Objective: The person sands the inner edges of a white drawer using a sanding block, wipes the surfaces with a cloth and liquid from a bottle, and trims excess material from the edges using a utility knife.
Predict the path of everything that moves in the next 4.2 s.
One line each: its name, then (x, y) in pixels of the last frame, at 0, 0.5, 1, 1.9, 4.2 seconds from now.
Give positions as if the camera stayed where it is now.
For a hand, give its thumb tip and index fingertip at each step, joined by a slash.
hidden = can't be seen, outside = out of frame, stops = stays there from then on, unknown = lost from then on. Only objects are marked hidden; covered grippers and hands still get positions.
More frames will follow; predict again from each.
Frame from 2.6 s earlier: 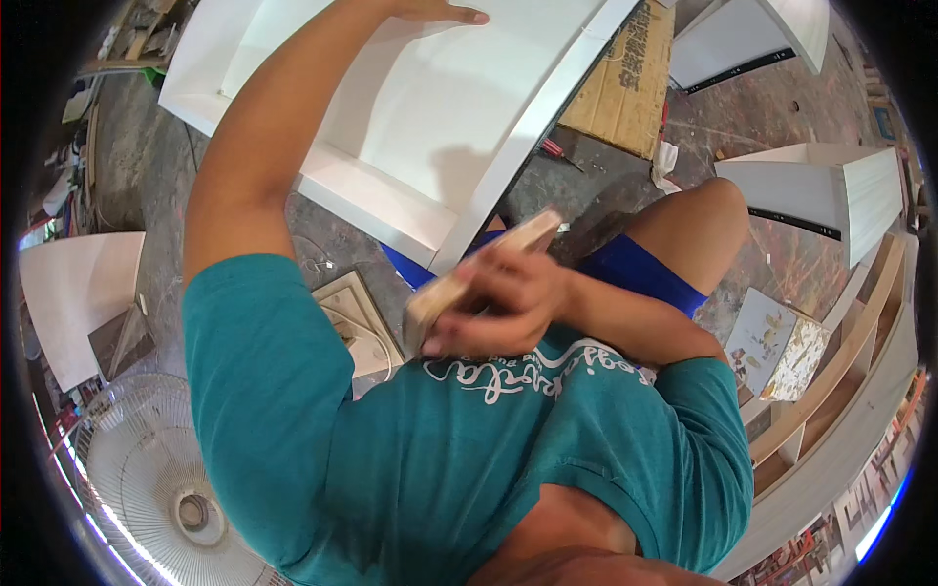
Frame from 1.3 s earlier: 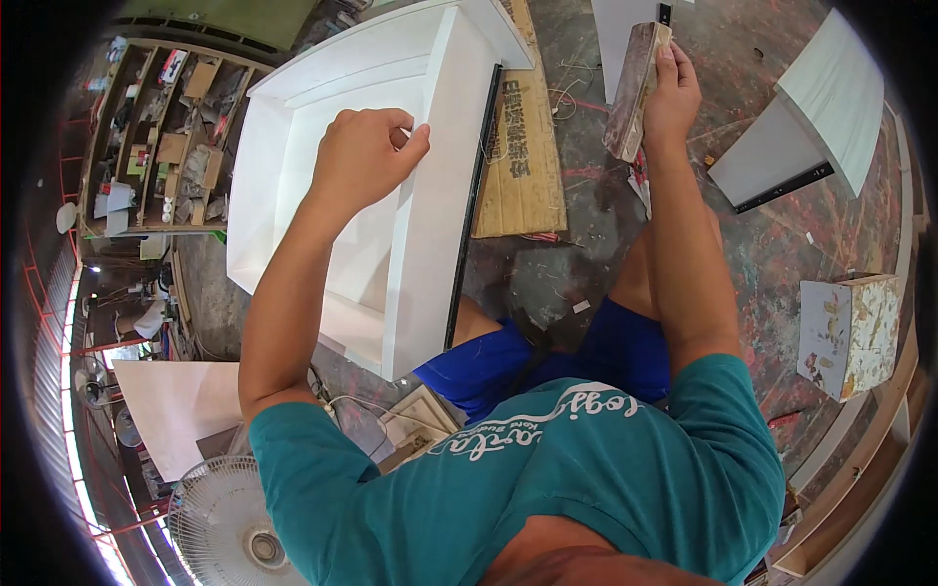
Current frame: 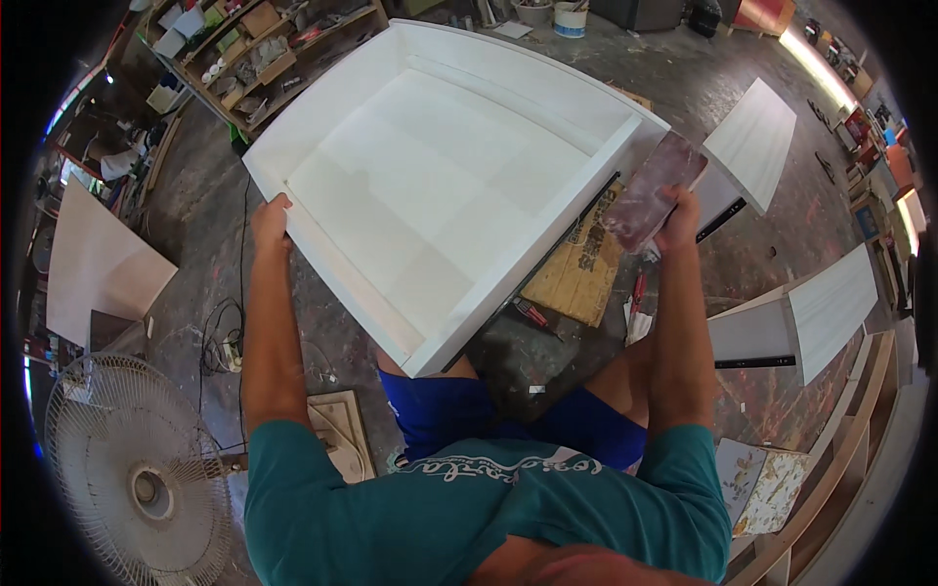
white drawer: (440, 183) (421, 102) (433, 84) (447, 76) (426, 94)
wooden sanding block: (654, 190) (649, 181) (634, 237) (627, 282) (585, 120)
left hand: (286, 202)/(287, 197) (253, 97)/(240, 85) (252, 57)/(239, 42) (265, 26)/(239, 16) (283, 24)/(267, 18)
right hand: (665, 188)/(654, 166) (667, 181)/(656, 151) (610, 240)/(658, 211) (612, 317)/(642, 269) (585, 159)/(578, 127)

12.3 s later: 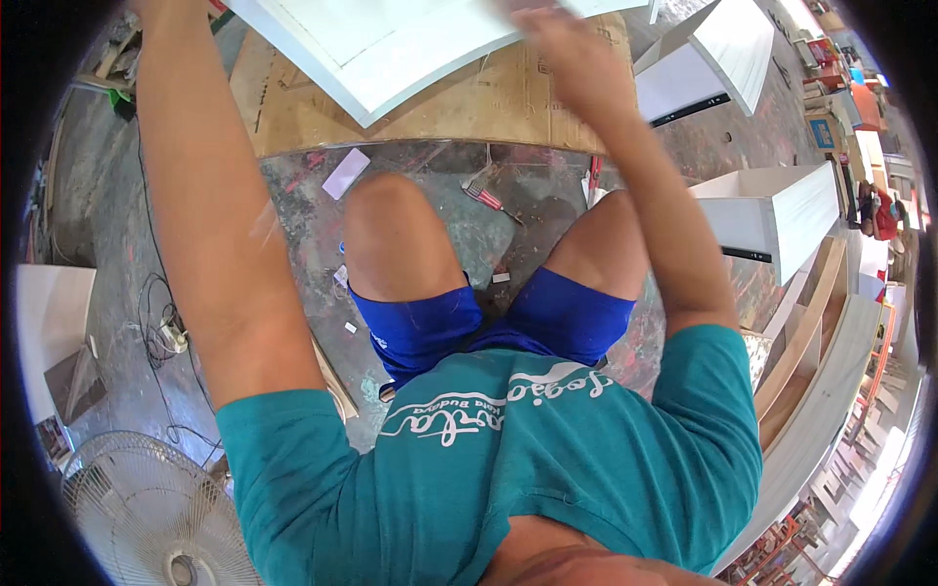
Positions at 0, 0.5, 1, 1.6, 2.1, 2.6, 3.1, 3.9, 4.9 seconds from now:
wooden sanding block: (525, 12) (419, 90) (500, 29) (637, 3) (509, 15) (398, 78) outside (683, 232) (630, 296)
right hand: (550, 53)/(528, 20) (441, 141)/(409, 111) (507, 86)/(495, 60) (613, 39)/(606, 3) (545, 77)/(518, 51) (434, 133)/(415, 87) (684, 51)/(656, 2) (689, 267)/(699, 235) (628, 312)/(639, 293)

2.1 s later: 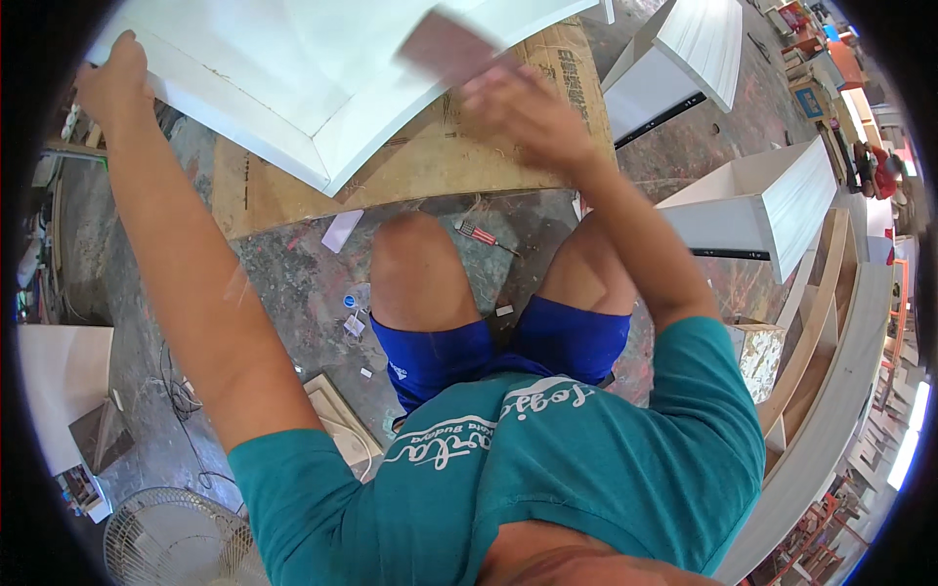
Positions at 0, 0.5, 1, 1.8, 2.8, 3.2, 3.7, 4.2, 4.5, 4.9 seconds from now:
white drawer: (315, 59) (341, 61) (336, 24) (327, 28) (320, 42) (325, 41) (302, 62) (294, 129) (352, 124) (345, 108)
wooden sanding block: (462, 59) (361, 151) (600, 8) (677, 243) (635, 310) (633, 307) hidden hidden hidden hidden
right hand: (509, 116)/(477, 97) (405, 199)/(377, 159) (650, 59)/(612, 12) (687, 278)/(695, 243) (635, 326)/(644, 305) (633, 323)/(641, 304) (609, 312)/(618, 300) (605, 309)/(615, 300) (597, 309)/(610, 302) (602, 311)/(617, 302)

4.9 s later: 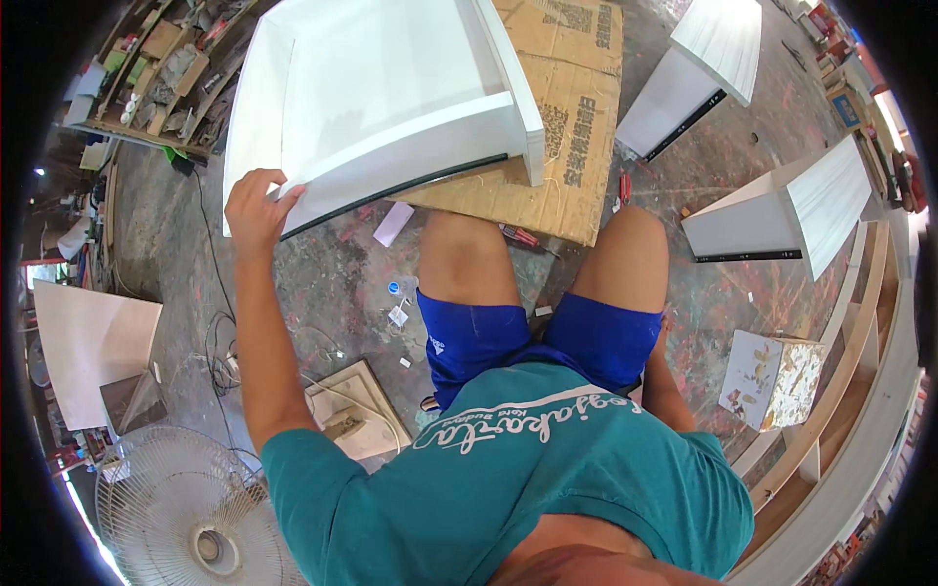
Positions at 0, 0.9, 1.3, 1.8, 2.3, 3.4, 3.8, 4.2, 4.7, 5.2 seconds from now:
white drawer: (381, 103) (360, 87) (344, 76) (366, 10) outside (464, 74) stops
white cloth rag: (621, 214) (621, 214) (621, 214) (621, 214) (621, 214) (621, 214) (611, 217) (636, 203) (690, 171) (535, 137)
clear plastic bottle with blue-and-white cap: (403, 287) (403, 287) (403, 287) (403, 287) (403, 287) (403, 287) (403, 287) (403, 287) (403, 287) (392, 303)
left hand: (303, 187)/(280, 178) (251, 196)/(256, 210) (224, 167)/(227, 180) unknown
right hand: (639, 319)/(654, 311) (533, 152)/(531, 111) (512, 144)/(503, 109) (493, 265)/(473, 204) (591, 246)/(570, 209) (642, 317)/(645, 311) (630, 245)/(632, 232) (659, 212)/(666, 216) (702, 148)/(694, 157) (564, 119)/(547, 113)

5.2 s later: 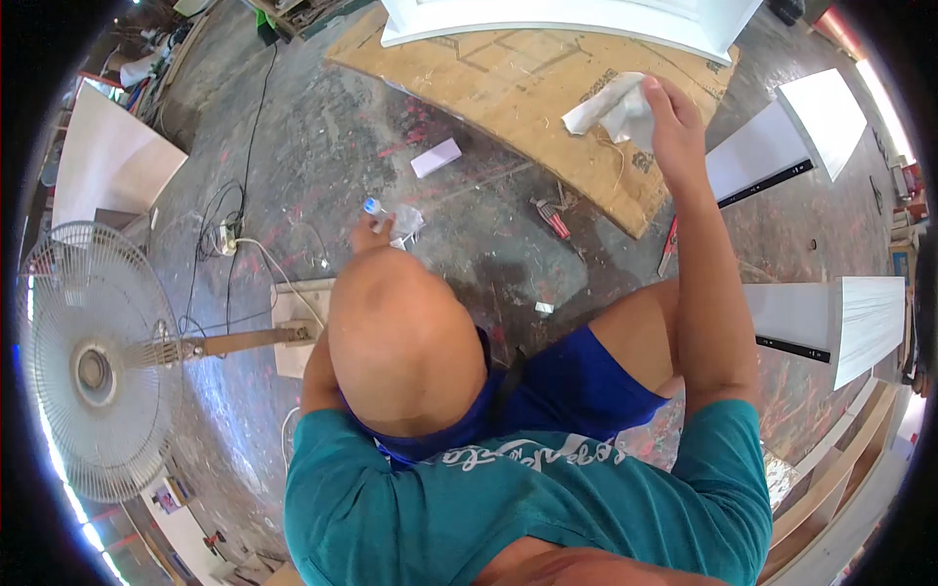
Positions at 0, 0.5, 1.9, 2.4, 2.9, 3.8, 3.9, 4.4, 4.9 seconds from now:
white cloth rag: (613, 108) (610, 118) (628, 78) (676, 89) (682, 179) (692, 206) (696, 203) (736, 106) (641, 29)
clear plastic bottle with blue-and-white cap: (396, 220) (276, 109) (274, 112) (299, 110) (425, 117) (423, 144) (425, 146) (465, 13) (523, 45)
cardboard work surface with QR code: (550, 95) (550, 95) (550, 95) (550, 95) (550, 95) (554, 118) (552, 113) (554, 94) (554, 94)
left hand: (390, 219)/(373, 214) (255, 112)/(243, 108) (227, 121)/(210, 110) (263, 109)/(246, 100) (417, 108)/(416, 96) (391, 129)/(404, 127) (391, 143)/(402, 136) (469, 40)/(479, 34) (553, 73)/(543, 39)
right hand: (651, 78)/(635, 75) (606, 74)/(613, 89) (614, 80)/(629, 70) (661, 90)/(680, 81) (685, 117)/(679, 125) (688, 137)/(679, 147) (689, 134)/(679, 145) (742, 82)/(742, 115) (639, 21)/(635, 17)

